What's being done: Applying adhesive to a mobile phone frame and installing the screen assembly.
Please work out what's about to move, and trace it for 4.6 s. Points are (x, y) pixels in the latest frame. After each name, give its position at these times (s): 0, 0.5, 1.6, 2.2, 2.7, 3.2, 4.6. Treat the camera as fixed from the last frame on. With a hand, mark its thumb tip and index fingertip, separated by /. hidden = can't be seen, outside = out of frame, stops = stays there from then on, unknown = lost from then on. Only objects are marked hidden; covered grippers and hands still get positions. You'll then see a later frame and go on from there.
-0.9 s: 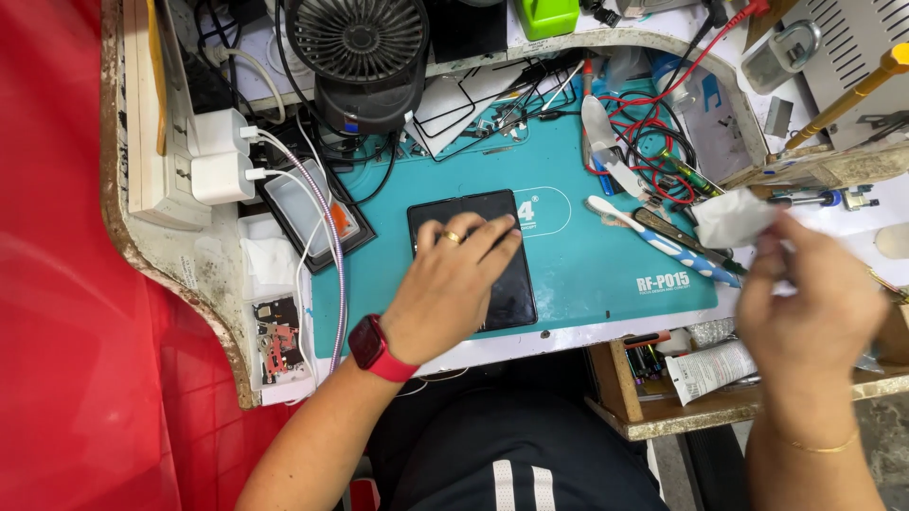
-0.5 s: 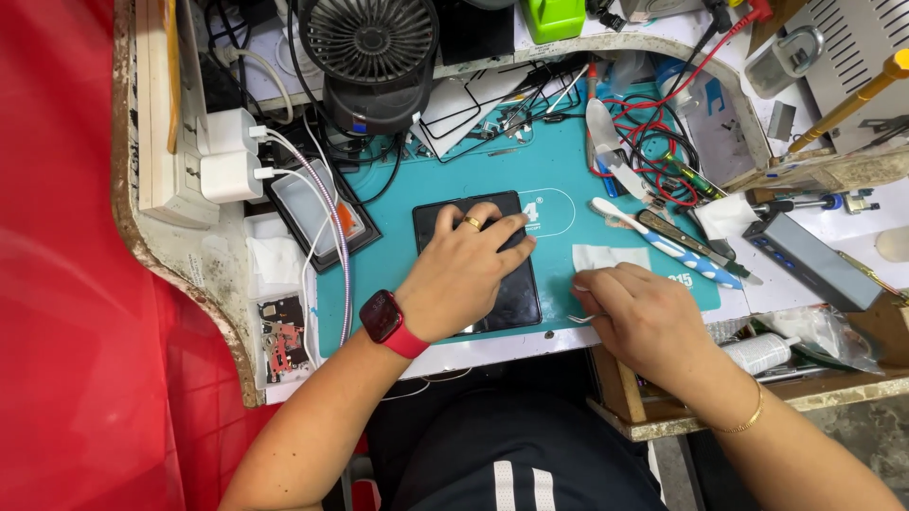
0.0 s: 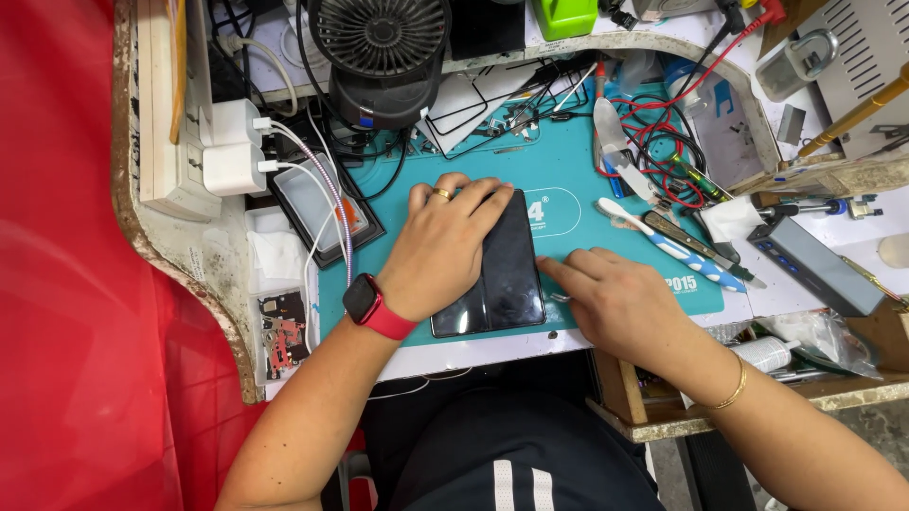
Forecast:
small thin metal pry blade: (560, 298) (537, 250) (554, 262) (511, 319) (500, 322) (499, 321) (572, 344)
left hand: (470, 223)/(509, 192) (455, 210)/(483, 188) (457, 341)/(464, 324) (467, 331)/(486, 312) (467, 331)/(484, 306) (466, 331)/(485, 304) (463, 326)/(441, 273)
right hand: (574, 290)/(544, 265) (554, 247)/(524, 209) (592, 277)/(561, 256) (536, 314)/(520, 313) (519, 320)/(511, 323) (518, 319)/(515, 323) (591, 322)/(571, 331)

